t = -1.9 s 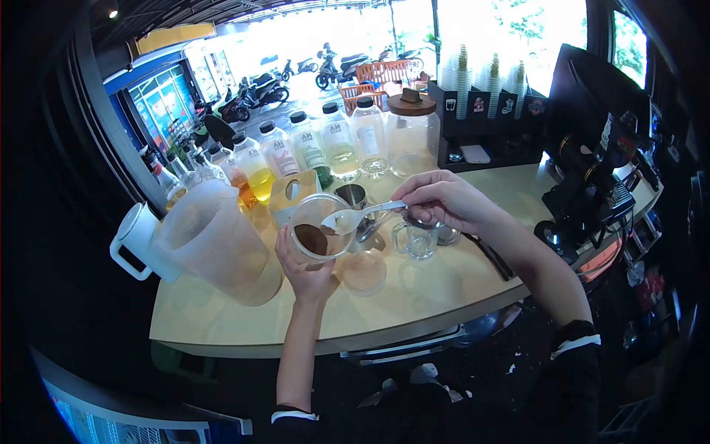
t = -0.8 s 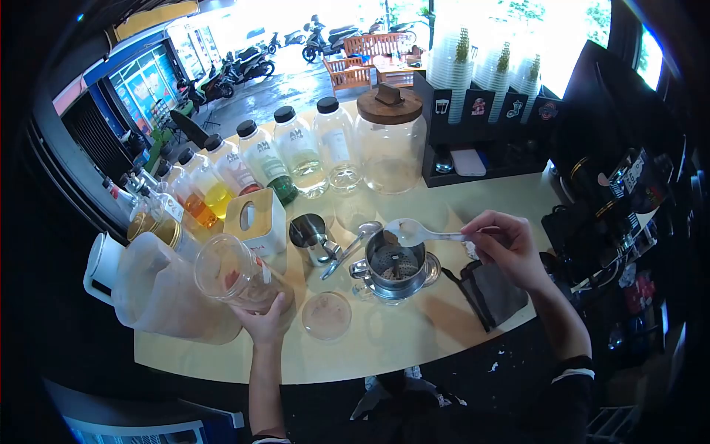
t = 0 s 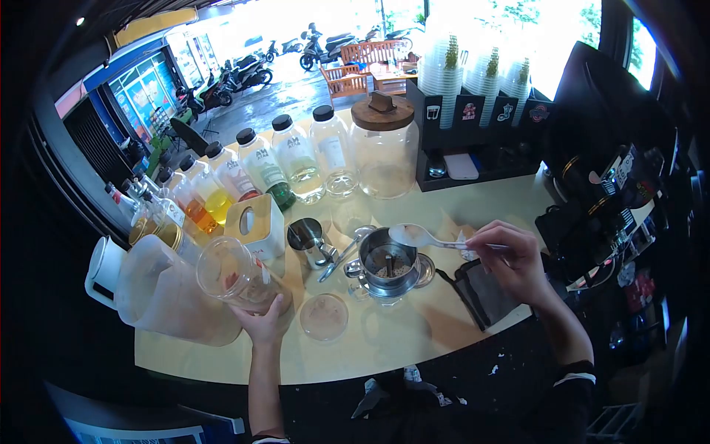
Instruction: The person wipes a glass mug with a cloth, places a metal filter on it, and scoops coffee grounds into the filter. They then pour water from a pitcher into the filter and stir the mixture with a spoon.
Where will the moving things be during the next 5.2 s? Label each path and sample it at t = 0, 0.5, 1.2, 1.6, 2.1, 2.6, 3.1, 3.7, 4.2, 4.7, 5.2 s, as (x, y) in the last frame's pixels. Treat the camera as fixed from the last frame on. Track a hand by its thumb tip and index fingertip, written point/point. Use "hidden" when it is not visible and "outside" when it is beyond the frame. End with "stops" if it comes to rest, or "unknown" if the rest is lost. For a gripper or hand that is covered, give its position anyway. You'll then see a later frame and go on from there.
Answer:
clear plastic coffee grounds container: (238, 277) (242, 274) (249, 265) stops
white plastic spoon: (429, 240) (393, 242) hidden hidden hidden hidden hidden hidden hidden hidden hidden
small stainless steel pitcher: (309, 242) (309, 242) (309, 242) (309, 242) (309, 242) (308, 259) (288, 318) (298, 318) (311, 328) (422, 342) (460, 231)
round clear plastic lid: (324, 316) (324, 316) (324, 316) (324, 316) (324, 316) (329, 324) (325, 269) (317, 271) stops
left hand: (280, 294)/(228, 275) (283, 294)/(231, 278) (275, 289)/(228, 274) (335, 273)/(322, 257) (333, 247)/(338, 250) (307, 269)/(316, 278) (288, 348)/(303, 356) (322, 346)/(325, 331) (266, 356)/(269, 343) (375, 299)/(341, 242) (385, 291)/(362, 249)
right hand: (480, 247)/(468, 244) (450, 251)/(440, 247) (239, 261)/(231, 250) (368, 251)/(354, 229) (420, 337)/(409, 328) (344, 357)/(334, 341) (331, 313)/(318, 287) (313, 347)/(318, 343) (338, 335)/(337, 346) (464, 322)/(465, 322) (474, 196)/(490, 204)

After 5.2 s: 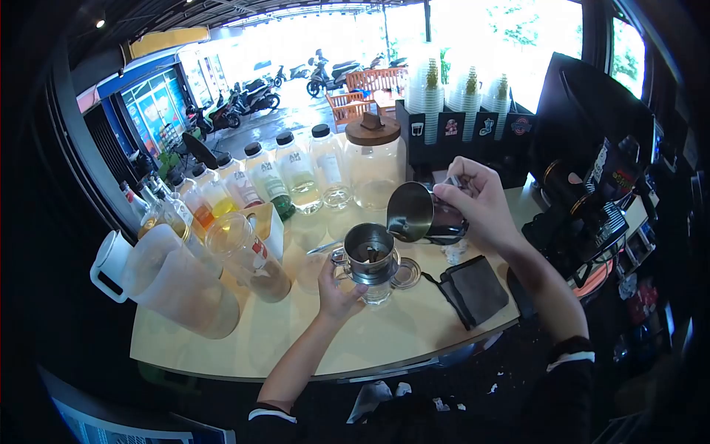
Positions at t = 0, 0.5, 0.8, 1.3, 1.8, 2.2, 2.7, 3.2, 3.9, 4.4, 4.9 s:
small stainless steel pitcher: (424, 213) (393, 210) (387, 208) (380, 209) (380, 202) (376, 200) (384, 194) (371, 203) (368, 203) (368, 209) (357, 218)
right hand: (435, 184)/(451, 191) (401, 190)/(418, 188) (394, 193)/(412, 191) (390, 197)/(411, 192) (390, 186)/(411, 181) (385, 186)/(405, 179) (394, 177)/(413, 172) (385, 189)/(408, 182) (385, 184)/(405, 179) (394, 188)/(415, 182) (395, 197)/(416, 193)

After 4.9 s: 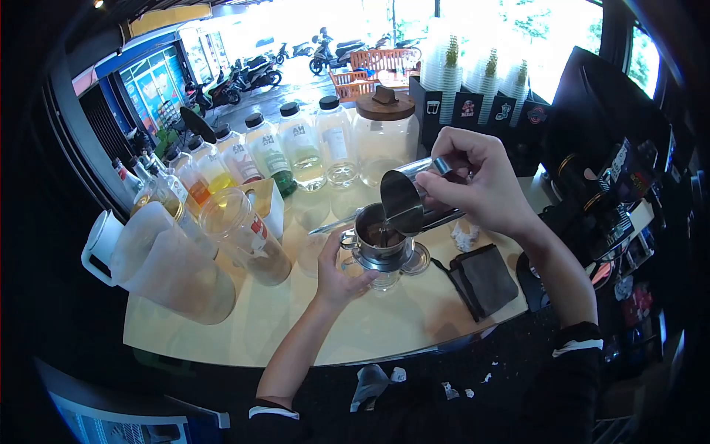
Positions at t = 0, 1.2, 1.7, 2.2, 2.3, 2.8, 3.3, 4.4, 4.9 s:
small stainless steel pitcher: (419, 199) (404, 189) (413, 179) stops
long metal spoon: (334, 225) (334, 225) (329, 224) (389, 105) (403, 107) (403, 203) (410, 206) (401, 222) (406, 214)
right hand: (423, 176)/(446, 173) (403, 178)/(405, 175) (345, 220)/(342, 218) (387, 116)/(385, 122) (403, 117)/(399, 129) (403, 211)/(397, 205) (407, 220)/(400, 211) (404, 229)/(392, 216) (406, 231)/(391, 222)

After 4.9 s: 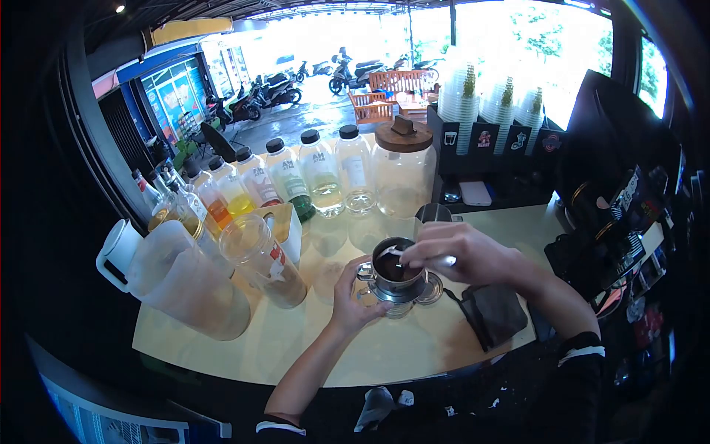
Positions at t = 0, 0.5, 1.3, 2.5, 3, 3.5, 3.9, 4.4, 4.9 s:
long metal spoon: (419, 258) (427, 238) (397, 225) (420, 211) (413, 222) (411, 224) (414, 233) (425, 226) (429, 223)
right hand: (419, 268)/(406, 260) (423, 247)/(418, 246) (390, 217)/(404, 236) (421, 213)/(423, 226) (419, 217)/(420, 229) (414, 216)/(417, 225) (411, 229)/(414, 232) (414, 234)/(415, 239) (417, 237)/(416, 241)

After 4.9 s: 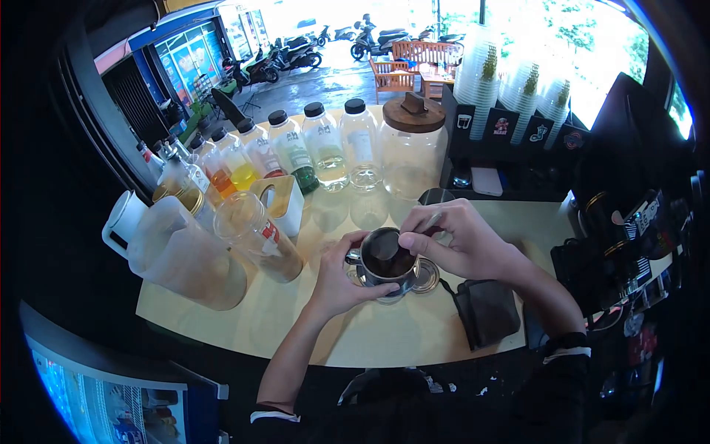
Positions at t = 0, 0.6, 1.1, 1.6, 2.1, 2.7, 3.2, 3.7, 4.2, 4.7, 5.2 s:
small stainless steel pitcher: (436, 199) (436, 199) (436, 199) (436, 199) (436, 199) (435, 213) (445, 201) (434, 204) (412, 210) (409, 216) (408, 217)
long metal spoon: (413, 232) (419, 271) (431, 272) (425, 257) (412, 246) (352, 222) (343, 238) (343, 238) (346, 241) (333, 245) (334, 252)
metal coffee drip filter: (387, 259) (385, 261) (388, 268) (387, 269) (391, 287) stops
left hand: (395, 285)/(370, 232) (391, 288)/(373, 231) (391, 289)/(378, 232) (388, 288)/(374, 228) (391, 262)/(387, 236) (367, 232)/(361, 228) (348, 234)/(342, 229) (348, 235)/(342, 231) (349, 235)/(342, 231) (337, 240)/(329, 239) (337, 246)/(331, 247)
right hand: (404, 238)/(405, 240) (420, 280)/(408, 268) (429, 285)/(414, 276) (425, 266)/(414, 257) (401, 259)/(399, 250) (459, 205)/(459, 207) (468, 188)/(470, 195) (446, 181)/(456, 180) (413, 194)/(429, 189) (411, 197)/(433, 195) (408, 202)/(431, 195)

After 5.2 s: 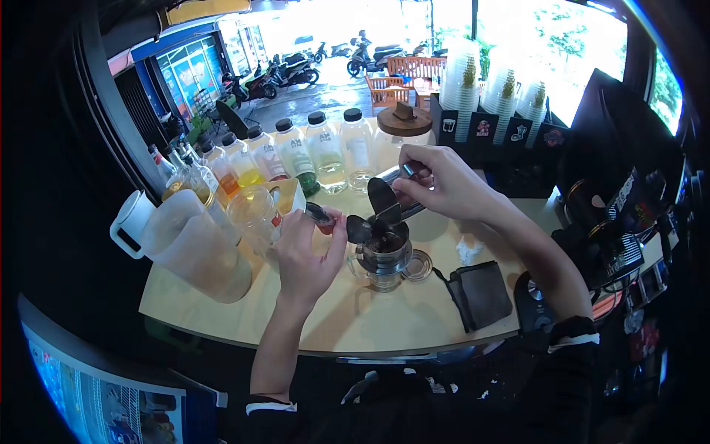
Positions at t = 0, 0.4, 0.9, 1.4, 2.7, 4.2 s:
small stainless steel pitcher: (398, 196) (416, 193) (412, 204) (404, 215) (436, 206) (427, 208)
long metal spoon: (337, 221) (339, 220) (340, 226) (341, 228) (349, 225) (407, 228)
left hand: (340, 217)/(335, 216) (342, 216)/(336, 215) (343, 221)/(337, 220) (344, 223)/(339, 222) (359, 222)/(352, 218) (395, 261)/(370, 220)
right hand: (397, 180)/(415, 174) (416, 177)/(433, 172) (414, 187)/(430, 182) (410, 199)/(425, 185) (449, 178)/(455, 187) (409, 241)/(403, 229)

